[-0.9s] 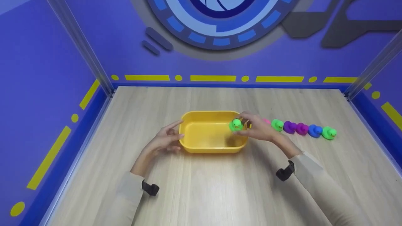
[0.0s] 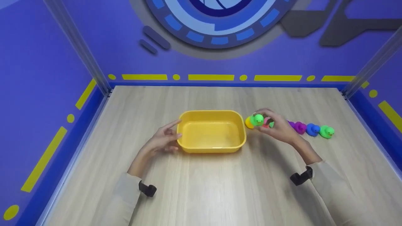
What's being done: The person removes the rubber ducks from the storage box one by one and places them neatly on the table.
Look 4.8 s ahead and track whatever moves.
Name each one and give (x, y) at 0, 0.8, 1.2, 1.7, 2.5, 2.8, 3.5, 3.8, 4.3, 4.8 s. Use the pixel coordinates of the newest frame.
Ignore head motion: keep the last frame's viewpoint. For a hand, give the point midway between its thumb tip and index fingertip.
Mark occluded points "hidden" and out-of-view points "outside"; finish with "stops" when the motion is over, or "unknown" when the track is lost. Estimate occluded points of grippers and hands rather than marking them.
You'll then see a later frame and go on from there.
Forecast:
green rubber duck: (256, 121) (280, 122) (288, 120) (300, 122) (331, 122) (341, 125) (351, 132) (347, 136) (342, 136) (341, 134)
right hand: (257, 124) (280, 126) (288, 125) (300, 125) (330, 125) (341, 129) (349, 134) (346, 138) (343, 138) (341, 136)

